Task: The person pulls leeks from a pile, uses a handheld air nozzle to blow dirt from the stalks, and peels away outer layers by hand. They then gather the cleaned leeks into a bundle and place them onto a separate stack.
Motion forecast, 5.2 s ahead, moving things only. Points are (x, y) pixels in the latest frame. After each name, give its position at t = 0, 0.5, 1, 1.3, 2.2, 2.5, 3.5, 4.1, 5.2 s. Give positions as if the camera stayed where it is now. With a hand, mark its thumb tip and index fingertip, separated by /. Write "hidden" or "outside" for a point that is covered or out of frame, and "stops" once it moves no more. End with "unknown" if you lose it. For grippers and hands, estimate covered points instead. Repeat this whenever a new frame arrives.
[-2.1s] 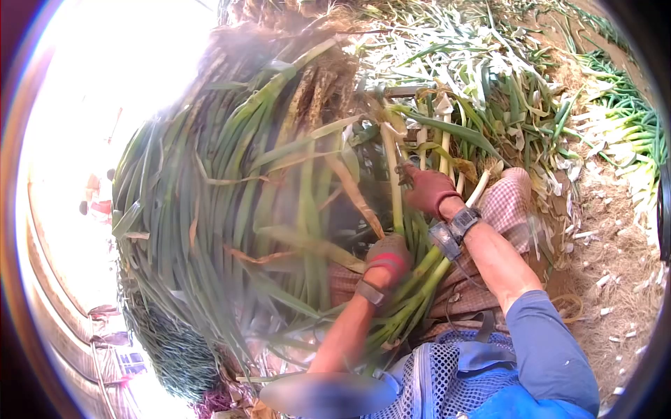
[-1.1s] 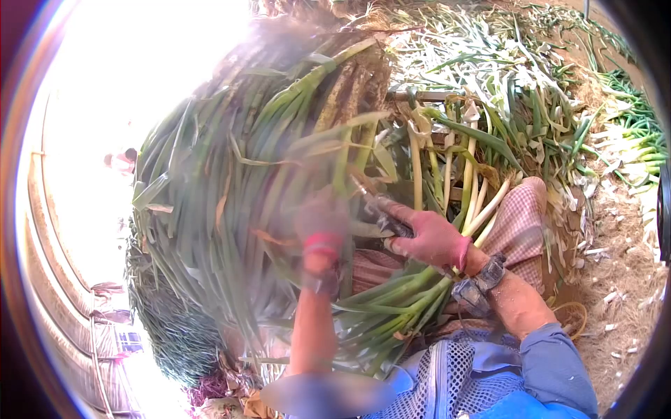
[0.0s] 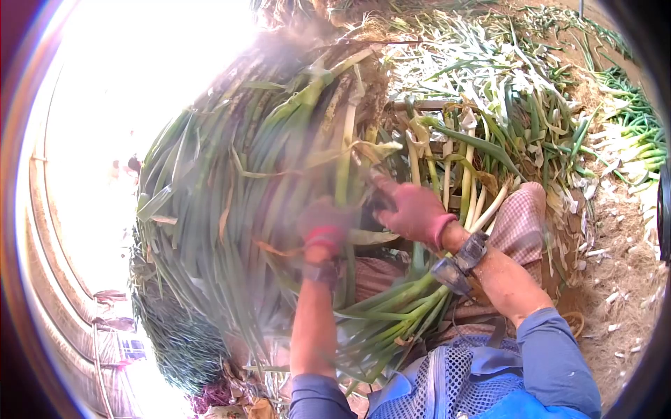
handheld air nozzle: (377, 195) (377, 146) (382, 151) (389, 152) (403, 238) (398, 236) (396, 154) (402, 169) (423, 201)
long leek with pale stalk: (343, 173) (344, 177) (340, 176) (358, 185) (350, 199) (349, 200) (352, 189) (359, 179) (367, 198)
left hand: (350, 206)/(334, 206) (350, 209)/(335, 213) (348, 207)/(341, 212) (363, 222)/(352, 223) (352, 225)/(342, 225) (351, 224)/(341, 225) (353, 221)/(345, 218) (371, 204)/(354, 194) (369, 237)/(374, 233)
right hand: (381, 209)/(381, 172) (385, 161)/(383, 127) (387, 170)/(384, 135) (394, 172)/(394, 135) (418, 266)/(413, 228) (408, 256)/(404, 220) (402, 174)/(402, 147) (410, 187)/(410, 161) (430, 224)/(433, 190)

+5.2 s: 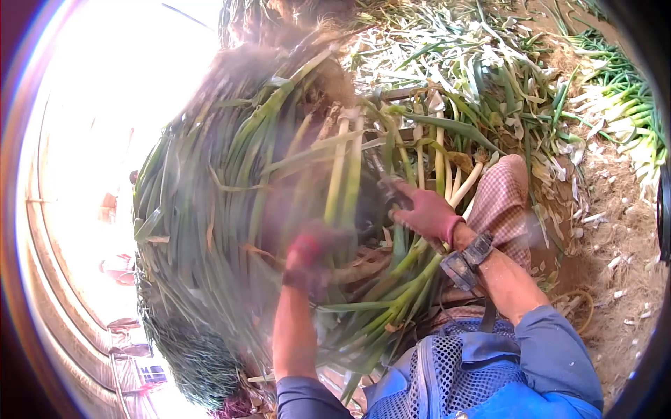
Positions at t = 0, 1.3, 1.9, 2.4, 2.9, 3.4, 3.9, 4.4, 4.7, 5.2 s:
handheld air nozzle: (389, 190) (352, 181) (358, 180) (368, 194) (393, 193) (394, 199) (401, 205) (406, 205) (401, 212) (412, 208)
long leek with pale stalk: (333, 194) (400, 192) stops
left hand: (339, 231)/(346, 226) (306, 226)/(299, 218) (323, 239)/(309, 235) (327, 238)/(320, 236) (334, 239)/(331, 238) (332, 211)/(313, 211) (321, 231)/(324, 230) (326, 221)/(334, 222) (308, 263)/(322, 259) (328, 238)/(345, 231)
right hand: (398, 211)/(399, 178) (351, 195)/(354, 164) (356, 197)/(357, 166) (370, 214)/(373, 178) (393, 206)/(398, 175) (396, 216)/(397, 179) (403, 222)/(402, 187) (409, 224)/(410, 189) (405, 232)/(403, 194) (414, 226)/(414, 192)

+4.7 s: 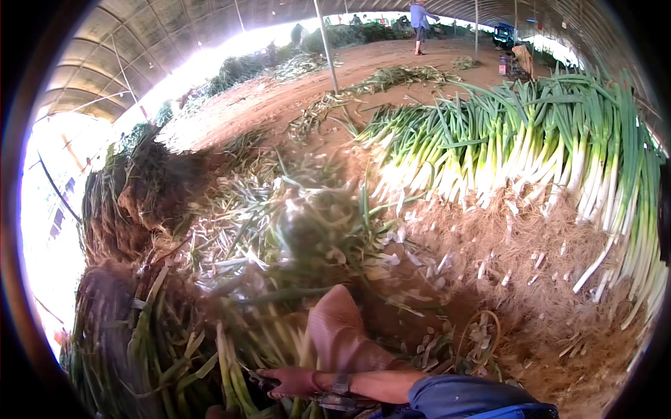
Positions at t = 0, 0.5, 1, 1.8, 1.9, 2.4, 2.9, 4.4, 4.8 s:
handheld air nozzle: (262, 380) (269, 374) (269, 375) (264, 399) (264, 407) (264, 404) (236, 361) (253, 391) (247, 387)
long leek with pale stalk: (236, 377) (236, 377) (236, 377) (219, 381) (220, 382) (219, 383) (220, 380) (262, 384) (247, 383)
left hand: outside (223, 416)/(234, 408) (238, 401)/(231, 405) (244, 397)/(235, 408) (244, 398)/(234, 409) (243, 397)/(235, 408) (244, 398)/(236, 411) (294, 418)/outside outside/(248, 418)
right hand: (272, 392)/(257, 367) (276, 386)/(265, 362) (277, 388)/(264, 366) (279, 411)/(262, 391) (280, 416)/(262, 395) (273, 413)/(256, 391) (241, 370)/(234, 351) (265, 401)/(250, 381) (252, 394)/(243, 376)

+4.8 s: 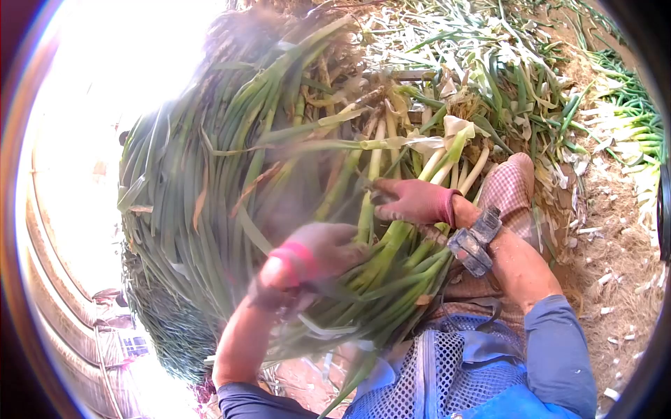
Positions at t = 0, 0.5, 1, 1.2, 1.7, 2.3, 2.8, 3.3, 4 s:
handheld air nozzle: (377, 194) (383, 145) (380, 165) (382, 140) (390, 180) (398, 213) (379, 208) (374, 168) (382, 204)
thick leek with loose skin: (338, 189) (346, 168) (349, 166) (350, 164) (341, 171) (361, 193) (368, 193) stops
thin leek: hidden hidden hidden hidden hidden hidden (348, 151) (337, 169) (333, 181)
left hand: (364, 246)/(352, 235) (356, 195)/(342, 186) (354, 193)/(334, 163) (352, 193)/(335, 152) (345, 191)/(329, 172) (355, 244)/(338, 214) (328, 208)/(323, 205) (332, 195)/(322, 180) (335, 203)/(334, 197)
right hand: (382, 207)/(380, 177) (385, 158)/(390, 136) (385, 176)/(386, 152) (384, 151)/(388, 133) (397, 195)/(394, 165) (408, 245)/(401, 199) (385, 236)/(379, 197) (376, 183)/(377, 155) (387, 225)/(385, 189)

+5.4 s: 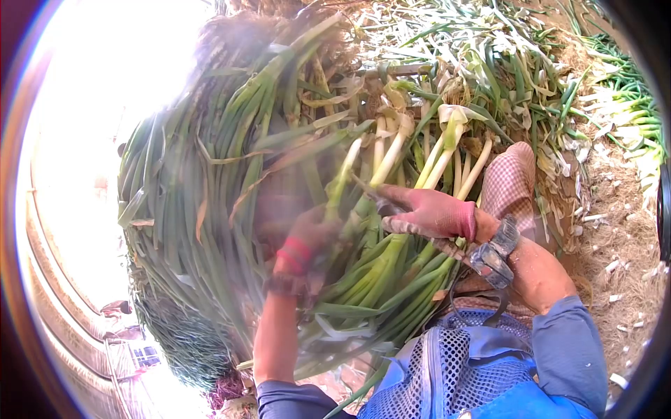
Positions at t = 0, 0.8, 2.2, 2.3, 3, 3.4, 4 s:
handheld air nozzle: (382, 201) (379, 167) (405, 190) (407, 188) (425, 178) (415, 186) hidden
thick leek with loose skin: (370, 194) (370, 194) (370, 194) (370, 194) (385, 171) hidden hidden
thin leek: (338, 189) (343, 197) (371, 187) (375, 174) (379, 156) hidden hidden
bundle of leeks with roots: hidden hidden hidden hidden hidden (359, 174) (337, 206)
left hand: (339, 221)/(343, 213) (344, 224)/(345, 212) (375, 218)/(343, 222) (382, 209)/(346, 208) (391, 193)/(372, 181) (376, 199)/(358, 175) (353, 241)/(336, 206)
right hand: (387, 222)/(375, 189) (378, 179)/(380, 156) (410, 206)/(403, 179) (414, 206)/(407, 178) (429, 198)/(423, 168) (423, 217)/(415, 174) (498, 200)/(505, 168)

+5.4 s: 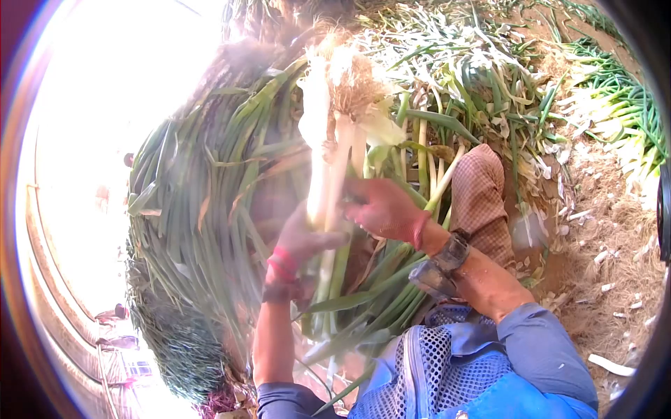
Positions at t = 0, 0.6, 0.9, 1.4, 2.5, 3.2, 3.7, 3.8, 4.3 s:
bundle of leeks with roots: (326, 199) (330, 200) (326, 204) (332, 205) (336, 208) (336, 200) (310, 211) (291, 215) (292, 229)
peeled outer leek leaf: hidden (362, 197) (432, 101) hidden hidden hidden hidden hidden hidden
peeled outer leek leaf: hidden hidden hidden hidden hidden (364, 192) (405, 75) (464, 57) hidden
left hand: (346, 230)/(331, 200) (347, 229)/(331, 207) (342, 230)/(328, 211) (352, 232)/(327, 209) (352, 236)/(327, 209) (353, 227)/(343, 204) (334, 235)/(323, 220) (320, 237)/(311, 222) (319, 264)/(310, 230)
right hand: (344, 206)/(338, 190) (366, 211)/(379, 210) (472, 77)/(474, 57) (348, 167)/(365, 163) (435, 118)/(449, 109) (365, 205)/(373, 190) (414, 80)/(422, 82) (447, 43)/(451, 50) (339, 171)/(331, 156)

